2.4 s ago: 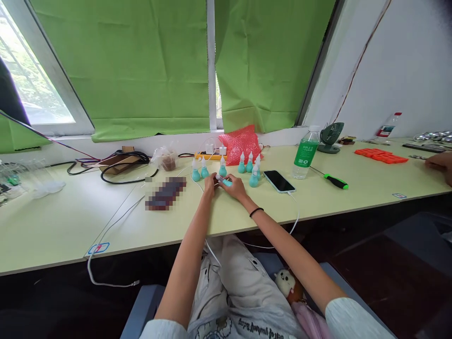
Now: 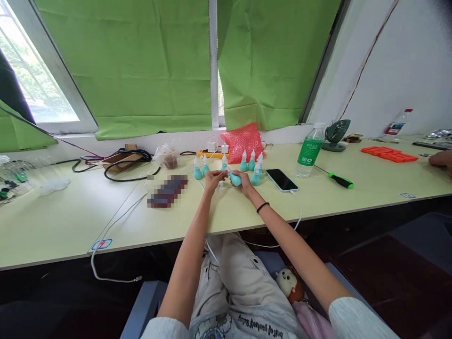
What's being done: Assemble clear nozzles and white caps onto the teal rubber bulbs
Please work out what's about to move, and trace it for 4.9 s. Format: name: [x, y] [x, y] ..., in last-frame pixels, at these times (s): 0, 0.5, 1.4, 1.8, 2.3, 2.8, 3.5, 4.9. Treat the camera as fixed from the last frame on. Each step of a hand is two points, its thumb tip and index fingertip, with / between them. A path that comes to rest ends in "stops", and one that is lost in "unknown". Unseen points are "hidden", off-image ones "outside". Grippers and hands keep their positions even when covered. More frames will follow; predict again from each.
right hand: [231, 172]/[229, 171] [231, 171]/[230, 168] [228, 176]/[228, 171] [230, 174]/[229, 169] [229, 176]/[227, 170] [229, 175]/[228, 170] [229, 175]/[228, 168] [224, 179]/[224, 174]

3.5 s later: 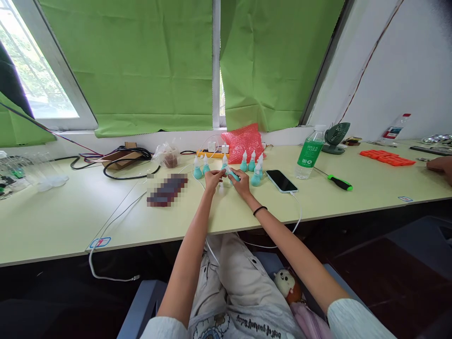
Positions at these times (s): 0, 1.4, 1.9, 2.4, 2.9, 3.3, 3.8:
teal rubber bulb: [234, 176] [228, 178] [227, 178] [232, 176] [236, 178] [228, 184] [228, 180]
left hand: [224, 169]/[224, 169] [225, 168]/[224, 176] [224, 169]/[223, 170] [218, 167]/[219, 167] [218, 175]/[216, 174] [225, 177]/[223, 173] [230, 187]/[229, 172]
right hand: [230, 175]/[229, 168] [225, 179]/[224, 174] [223, 177]/[223, 177] [228, 174]/[227, 173] [238, 170]/[239, 168] [235, 172]/[232, 171] [226, 179]/[225, 175]

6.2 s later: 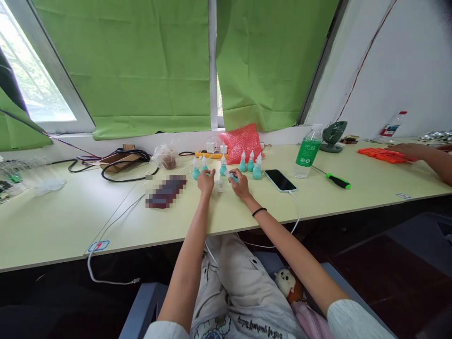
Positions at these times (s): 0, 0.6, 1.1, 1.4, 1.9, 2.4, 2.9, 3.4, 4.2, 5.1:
teal rubber bulb: [234, 175] [234, 175] [234, 176] [233, 176] [234, 177] [234, 177] [232, 176] [239, 175] [231, 184] [231, 185]

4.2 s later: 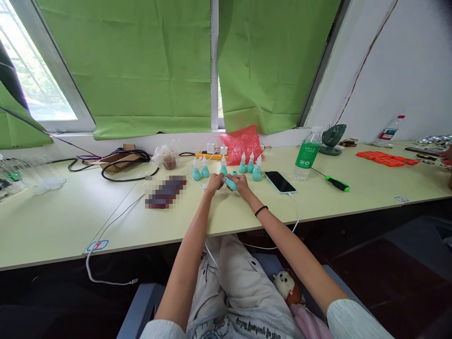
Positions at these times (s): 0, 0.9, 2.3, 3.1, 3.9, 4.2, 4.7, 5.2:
left hand: [223, 171]/[222, 170] [219, 173]/[217, 171] [212, 164]/[216, 168] [215, 171]/[213, 171] [222, 169]/[224, 169] stops
right hand: [226, 175]/[225, 174] [232, 176]/[232, 174] [220, 189]/[217, 188] [224, 183]/[219, 179] [227, 180]/[229, 171] stops

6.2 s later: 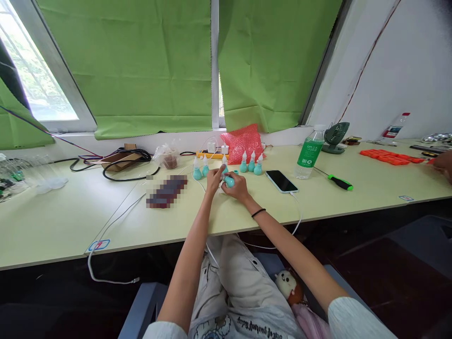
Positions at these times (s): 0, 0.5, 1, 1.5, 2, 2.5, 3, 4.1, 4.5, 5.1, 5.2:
teal rubber bulb: [229, 181] [227, 181] [248, 169] [249, 172] [247, 176] stops
teal rubber bulb: [197, 173] [197, 173] [197, 173] [197, 173] [201, 178] [206, 183] [212, 190] [208, 196] stops
teal rubber bulb: [206, 169] [206, 169] [206, 169] [206, 169] [207, 171] [209, 173] [222, 181] [223, 184] [225, 180] [228, 176] [228, 176]
left hand: [222, 169]/[222, 170] [223, 170]/[223, 170] [217, 170]/[216, 170] [218, 172]/[215, 170] [206, 165]/[196, 155] [209, 157]/[206, 155] [215, 160]/[214, 164] [212, 171]/[209, 170] [210, 172]/[208, 171] [219, 170]/[219, 172] [219, 170]/[219, 170]
right hand: [225, 183]/[224, 175] [222, 183]/[225, 183] [244, 167]/[245, 166] [248, 168]/[248, 167] [245, 170]/[247, 168] [244, 170]/[246, 166] [218, 183]/[222, 169] [217, 184]/[219, 181] [220, 179]/[222, 176] [224, 176]/[225, 171] [224, 176]/[225, 171]

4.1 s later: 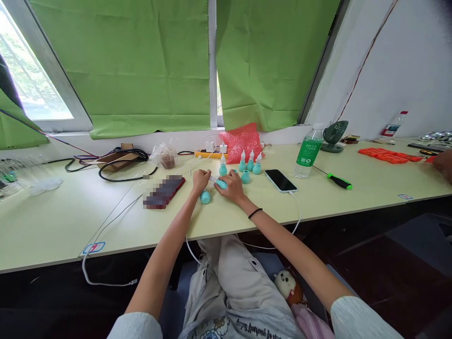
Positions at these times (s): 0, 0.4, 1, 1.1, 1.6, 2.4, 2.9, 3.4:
teal rubber bulb: [221, 184] [223, 181] [226, 176] stops
left hand: [210, 171]/[208, 170] [209, 172]/[206, 171] [218, 170]/[217, 172] [217, 169]/[217, 170] [214, 169]/[217, 168] stops
right hand: [215, 184]/[218, 181] [218, 179]/[220, 176] [223, 176]/[223, 171] [222, 176]/[223, 171] [222, 176]/[224, 170] [223, 176]/[226, 169] [222, 176]/[224, 170] [221, 176]/[222, 172]

